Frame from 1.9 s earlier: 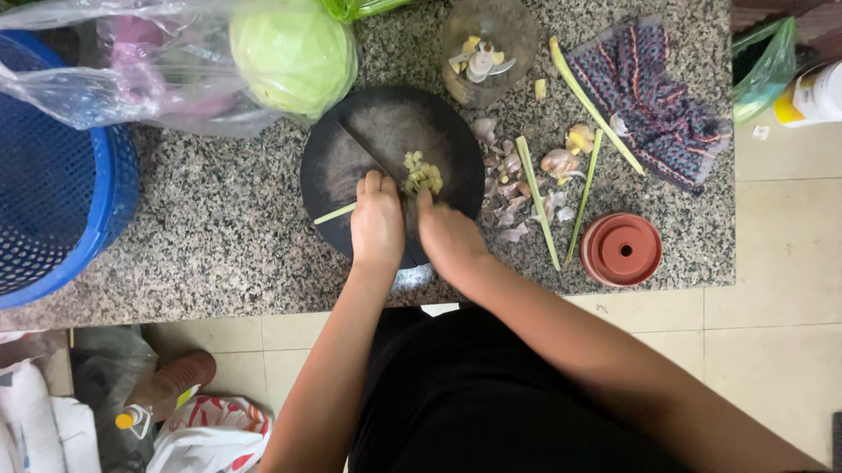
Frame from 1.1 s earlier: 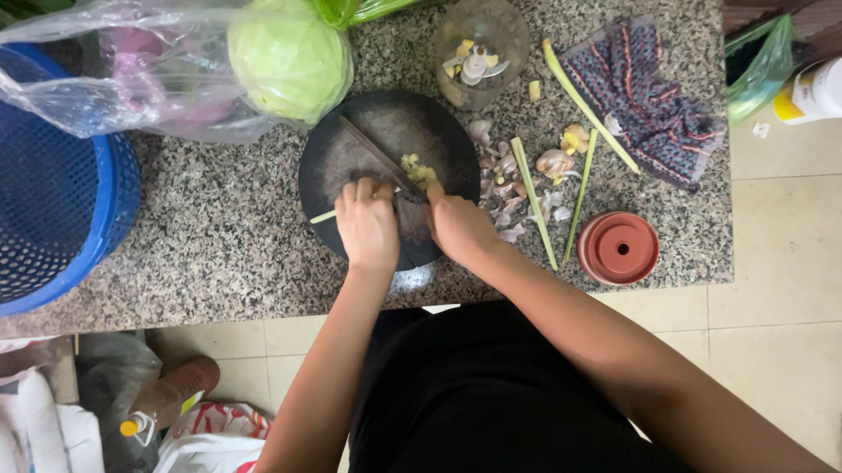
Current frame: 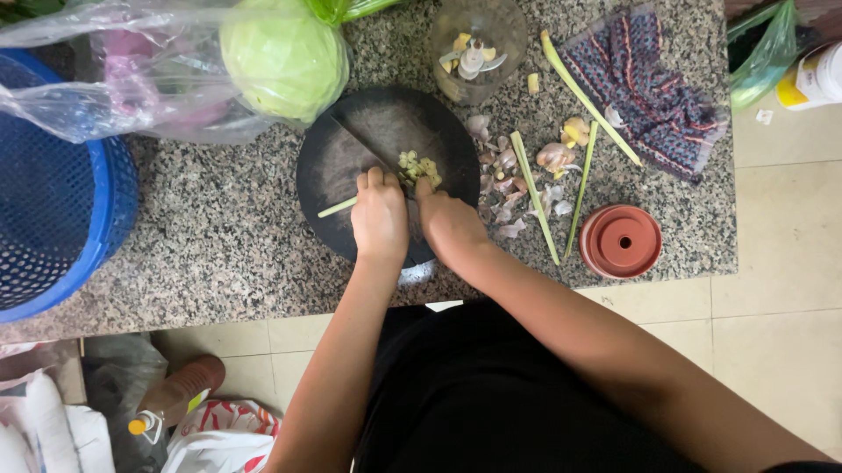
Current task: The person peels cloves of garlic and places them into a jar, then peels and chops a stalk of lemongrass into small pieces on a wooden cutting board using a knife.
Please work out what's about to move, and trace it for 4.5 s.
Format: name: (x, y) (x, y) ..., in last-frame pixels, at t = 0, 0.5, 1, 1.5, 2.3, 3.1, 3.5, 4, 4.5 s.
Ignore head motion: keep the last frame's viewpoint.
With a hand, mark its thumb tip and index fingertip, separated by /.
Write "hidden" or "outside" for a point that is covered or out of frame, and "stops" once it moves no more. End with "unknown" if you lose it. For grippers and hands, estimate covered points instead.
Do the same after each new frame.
right hand: (430, 209)/(428, 193) (427, 208)/(425, 192) (436, 222)/(434, 198) (437, 225)/(435, 201) (433, 222)/(431, 208) (430, 219)/(427, 199) (425, 215)/(425, 205) (426, 220)/(426, 213) (420, 214)/(421, 204)

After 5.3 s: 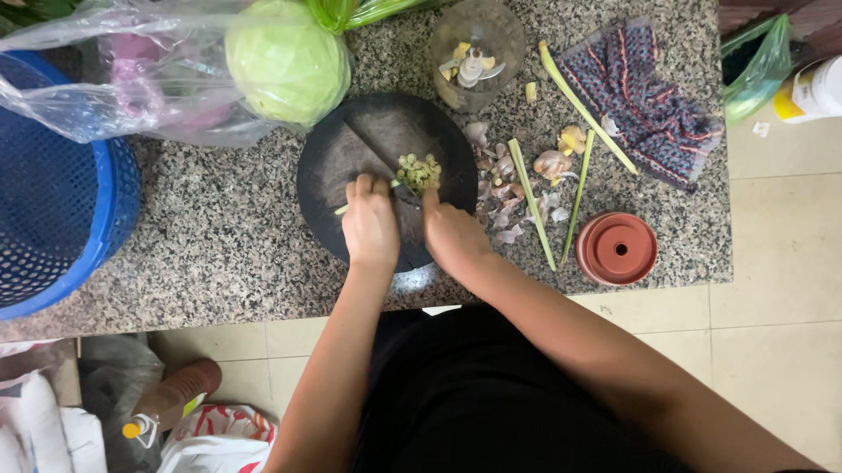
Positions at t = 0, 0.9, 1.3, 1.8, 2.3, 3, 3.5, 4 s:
large knife with wooden handle: (391, 169) (376, 172) (377, 177) (376, 171) (374, 178) (379, 173) (386, 180) (388, 177)
short lemongrass stalk: (367, 197) (346, 212) (342, 214) hidden hidden hidden (384, 191) (383, 189)
right hand: (435, 221)/(435, 194) (422, 221)/(418, 196) (420, 224)/(420, 206) (415, 217)/(414, 204) (417, 220)/(417, 211) (430, 219)/(428, 202) (436, 228)/(431, 206) (438, 220)/(433, 202)

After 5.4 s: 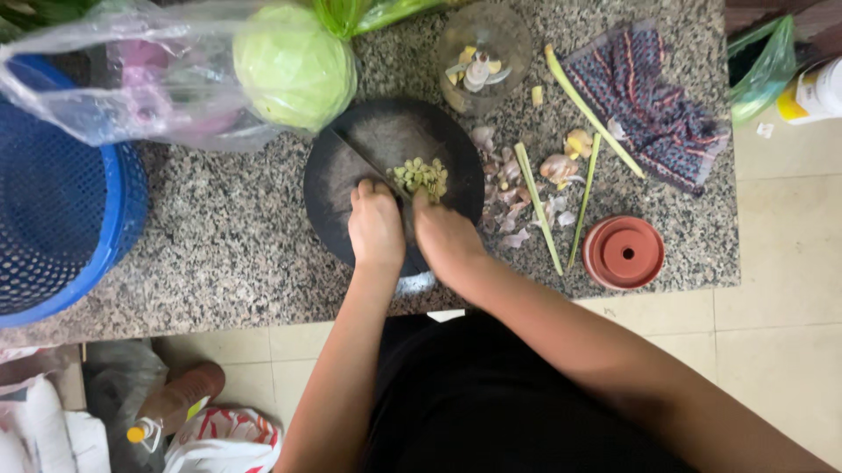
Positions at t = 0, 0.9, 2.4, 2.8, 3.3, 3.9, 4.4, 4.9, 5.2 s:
large knife with wooden handle: (382, 176) (388, 185) (420, 201) (437, 225) (462, 221) (466, 220) (472, 221) (541, 159) (585, 157)
pile of chopped lemongrass slices: (421, 177) (421, 177) (421, 177) (421, 177) (421, 177) (427, 190) (423, 174) (495, 70) (467, 81)
left hand: (386, 205)/(386, 194) (384, 208)/(385, 198) (506, 202)/(503, 180) (466, 257)/(467, 207) (380, 164)/(354, 123) (439, 185)/(404, 161) (430, 161)/(418, 146) (504, 53)/(506, 41) (485, 63)/(496, 41)
right hand: (428, 216)/(426, 198) (432, 230)/(432, 222) (476, 253)/(490, 224) (476, 260)/(486, 239) (509, 262)/(513, 245) (477, 239)/(478, 235) (471, 244)/(482, 238) (540, 186)/(543, 195) (582, 187)/(584, 200)

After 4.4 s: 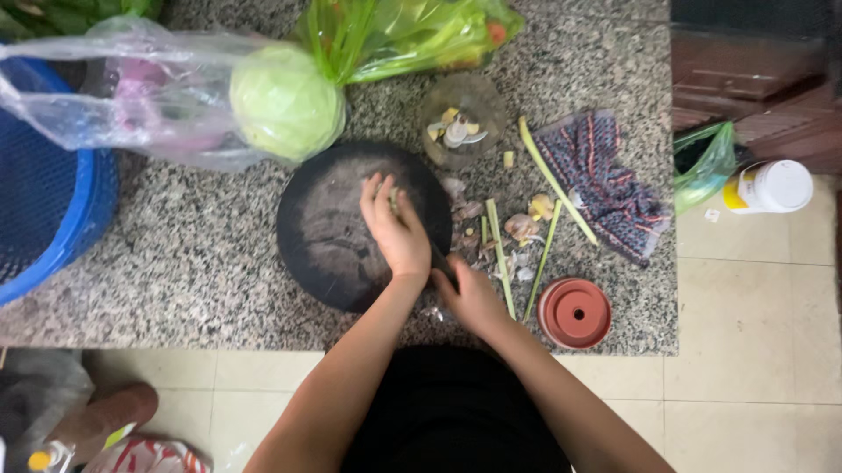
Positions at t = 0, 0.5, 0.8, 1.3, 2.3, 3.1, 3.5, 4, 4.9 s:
large knife with wooden handle: (435, 252) (497, 201) (532, 204) (553, 212) (647, 232) (383, 212) (378, 198) (373, 209) (374, 231)
pile of chopped lemongrass slices: (395, 205) (469, 123) (443, 127) stops
long lemongrass stalk with thick base: (553, 183) (553, 183) (553, 183) (553, 183) (574, 168) (333, 277) (329, 276) (327, 280) (352, 279)
left hand: (401, 191)/(393, 176) (475, 108)/(477, 98) (459, 114)/(470, 98) (471, 117)/(490, 90) (573, 155)/(565, 162) (347, 269)/(343, 267) (339, 270)/(336, 268) (336, 272)/(333, 269) (357, 282)/(359, 269)
right hand: (432, 272)/(443, 269) (497, 224)/(500, 233) (534, 229)/(536, 242) (556, 238)/(555, 248) (639, 257)/(637, 266) (402, 251)/(409, 247) (387, 245)/(393, 241) (387, 250)/(395, 247) (393, 239)/(388, 220)

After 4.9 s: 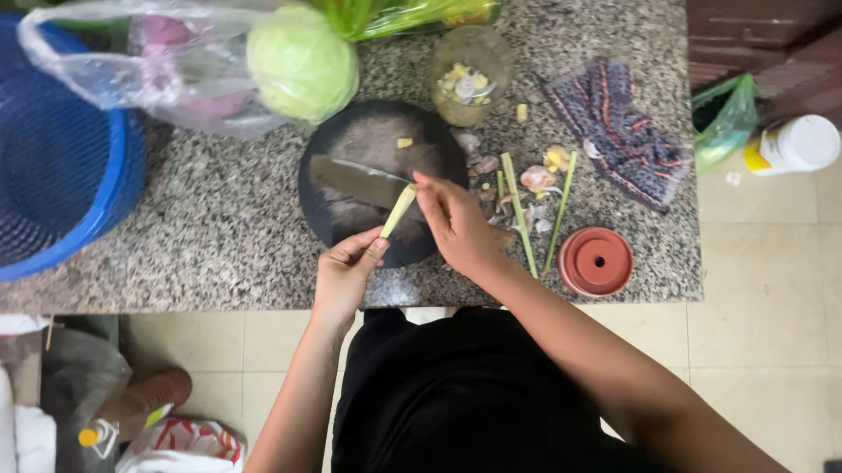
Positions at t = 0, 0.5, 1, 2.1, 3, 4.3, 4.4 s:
large knife with wooden handle: (382, 191) (382, 191) (382, 191) (382, 191) (382, 191) (559, 206) (519, 199)
long lemongrass stalk with thick base: (384, 235) (444, 243) (458, 238) (438, 251) (363, 228) (467, 189) (428, 215)
lemongrass outer sheath: hidden (461, 208) (464, 212) (445, 221) (561, 182) stops
left hand: (387, 243)/(388, 231) (439, 233)/(450, 226) (447, 230)/(459, 220) (436, 226)/(452, 223) (361, 223)/(369, 222) (479, 191)/(473, 178) (439, 208)/(437, 201)
right hand: (424, 194)/(417, 177) (494, 185)/(473, 177) (507, 186)/(487, 172) (487, 190)/(477, 191) (480, 168)/(487, 165) (553, 246)/(560, 246) (523, 240)/(528, 246)

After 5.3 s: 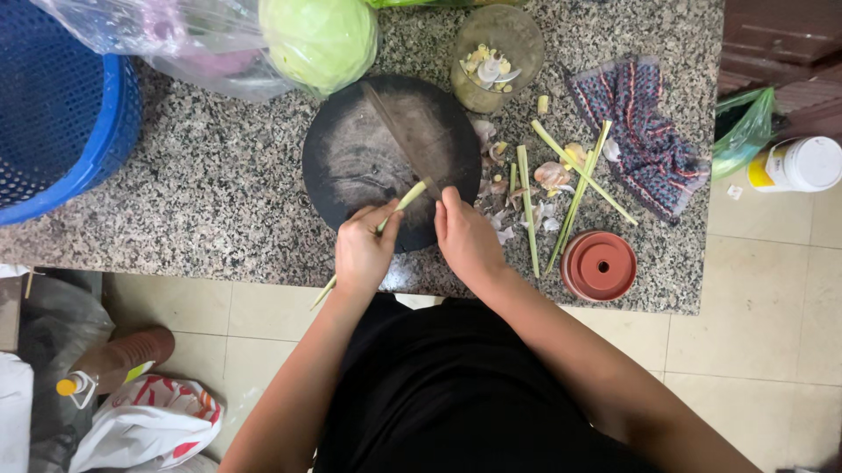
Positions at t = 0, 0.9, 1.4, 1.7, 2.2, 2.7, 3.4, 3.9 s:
large knife with wooden handle: (417, 164) (418, 173) (415, 175) (494, 191) (458, 192) (411, 166) (410, 163) (413, 174)
long lemongrass stalk with thick base: (378, 233) (381, 232) (372, 247) (352, 249) (357, 219) (350, 208) (353, 201) (352, 200)
left hand: (398, 215)/(395, 202) (398, 215)/(396, 201) (396, 225)/(392, 213) (379, 232)/(376, 223) (404, 207)/(402, 188) (409, 185)/(404, 185) (404, 190)/(404, 182) (401, 189)/(401, 182)
right hand: (439, 207)/(450, 206) (432, 206)/(441, 197) (429, 207)/(435, 196) (499, 229)/(502, 231) (467, 230)/(475, 230) (440, 228)/(440, 198) (441, 227)/(438, 208) (440, 237)/(441, 219)

